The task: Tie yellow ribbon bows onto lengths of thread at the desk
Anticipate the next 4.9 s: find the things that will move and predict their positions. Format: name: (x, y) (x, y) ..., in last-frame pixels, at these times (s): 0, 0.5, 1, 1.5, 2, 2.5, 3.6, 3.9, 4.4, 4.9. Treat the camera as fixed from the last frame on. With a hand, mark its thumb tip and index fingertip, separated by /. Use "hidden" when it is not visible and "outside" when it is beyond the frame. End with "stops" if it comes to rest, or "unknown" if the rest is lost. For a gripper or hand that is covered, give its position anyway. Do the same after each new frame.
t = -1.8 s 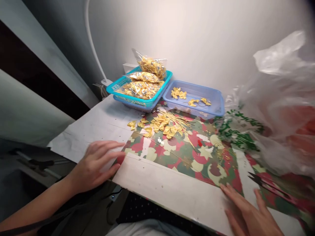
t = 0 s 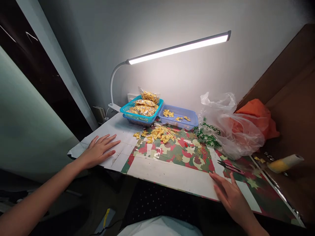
thin gold thread: hidden hidden hidden hidden (120, 150) (119, 150) (180, 135) (180, 142) (179, 142) (181, 149)
left hand: (115, 150)/(121, 142) (117, 152)/(122, 143) (108, 155)/(113, 146) (92, 151)/(94, 151) (93, 150)/(95, 152) (94, 150)/(96, 152) (183, 132)/(173, 136) (182, 136)/(173, 141) (179, 135)/(176, 142) (182, 147)/(176, 154)
right hand: (215, 186)/(211, 175) (213, 187)/(210, 175) (215, 188)/(212, 174) (186, 161)/(184, 159) (120, 152)/(121, 151) (118, 148)/(121, 150) (186, 139)/(188, 132) (182, 141)/(182, 142) (184, 143)/(184, 145) (185, 143)/(183, 146)

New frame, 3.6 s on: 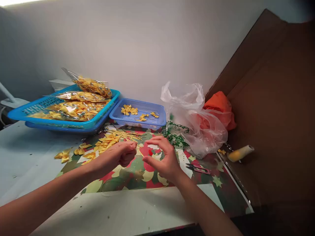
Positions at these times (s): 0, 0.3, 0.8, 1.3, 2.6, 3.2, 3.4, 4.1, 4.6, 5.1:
thin gold thread: (136, 147) (139, 154) (139, 153) (141, 161) (140, 163) (139, 162) (139, 163) (139, 161) (140, 162) (138, 165)
left hand: (137, 146)/(123, 153) (139, 150)/(126, 159) (135, 148)/(132, 158) (141, 163)/(132, 176) (139, 164)/(140, 174) (138, 159)/(137, 168) (137, 161)/(134, 171) (137, 162)/(134, 173) (137, 161)/(133, 174) (135, 166)/(129, 176)
right hand: (142, 157)/(144, 145) (139, 156)/(140, 157) (143, 157)/(143, 161) (145, 158)/(142, 162) (138, 163)/(143, 165) (138, 164)/(143, 166) (140, 161)/(144, 165) (143, 159)/(142, 160) (146, 160)/(144, 163) (144, 161)/(141, 165)

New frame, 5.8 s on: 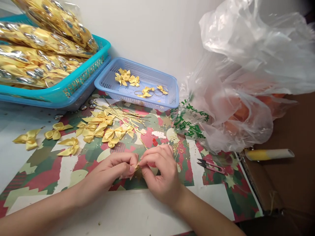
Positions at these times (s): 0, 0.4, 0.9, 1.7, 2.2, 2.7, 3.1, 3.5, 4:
thin gold thread: (137, 166) (137, 165) (136, 163) (136, 163) (142, 160) (141, 160) (135, 160) (138, 160) (139, 160)
left hand: (133, 166)/(123, 177) (133, 164)/(123, 173) (134, 162)/(124, 173) (132, 163)/(122, 172) (136, 155)/(138, 162) (134, 154)/(132, 158) (134, 150)/(132, 156) (133, 149)/(130, 153) (132, 148)/(128, 153)
right hand: (145, 160)/(141, 167) (146, 163)/(139, 166) (137, 161)/(139, 165) (136, 163)/(140, 165) (148, 157)/(153, 161) (152, 165)/(153, 158) (135, 170)/(140, 161) (149, 166)/(145, 161) (152, 168)/(146, 161)

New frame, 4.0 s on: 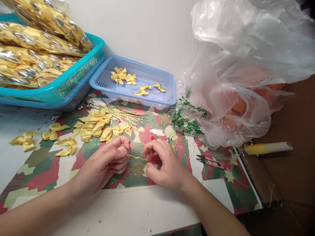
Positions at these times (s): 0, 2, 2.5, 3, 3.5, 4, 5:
thin gold thread: (137, 157) (135, 159) (133, 156) (140, 166) stops
right hand: (150, 166)/(145, 159) (145, 164)/(146, 167) (148, 162)/(149, 165) (142, 166)/(145, 168) (143, 166)/(144, 167) (142, 167)/(144, 167) (143, 168)/(146, 169)

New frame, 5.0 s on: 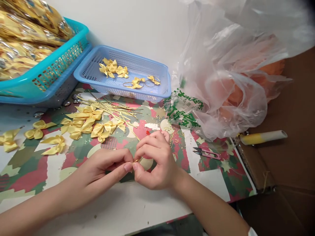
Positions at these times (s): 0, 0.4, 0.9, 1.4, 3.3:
thin gold thread: (135, 161) (133, 164) (133, 163) (142, 153) (185, 155)
pink thread snips: (207, 153) (207, 153) (207, 153) (207, 153) (189, 162)
left hand: (133, 164)/(123, 181) (131, 165)/(119, 183) (126, 161)/(113, 179) (133, 157)/(123, 173) (188, 155)/(180, 169)
right hand: (136, 163)/(139, 164) (139, 162)/(140, 167) (142, 164)/(145, 167) (153, 147)/(154, 152) (198, 156)/(184, 171)

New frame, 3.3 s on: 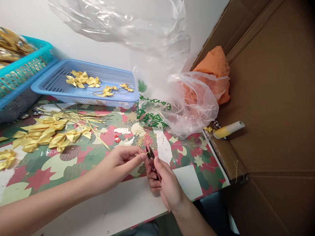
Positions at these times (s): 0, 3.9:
pink thread snips: (153, 162) (163, 157)
right hand: (155, 154)/(150, 171) (120, 152)/(115, 168)

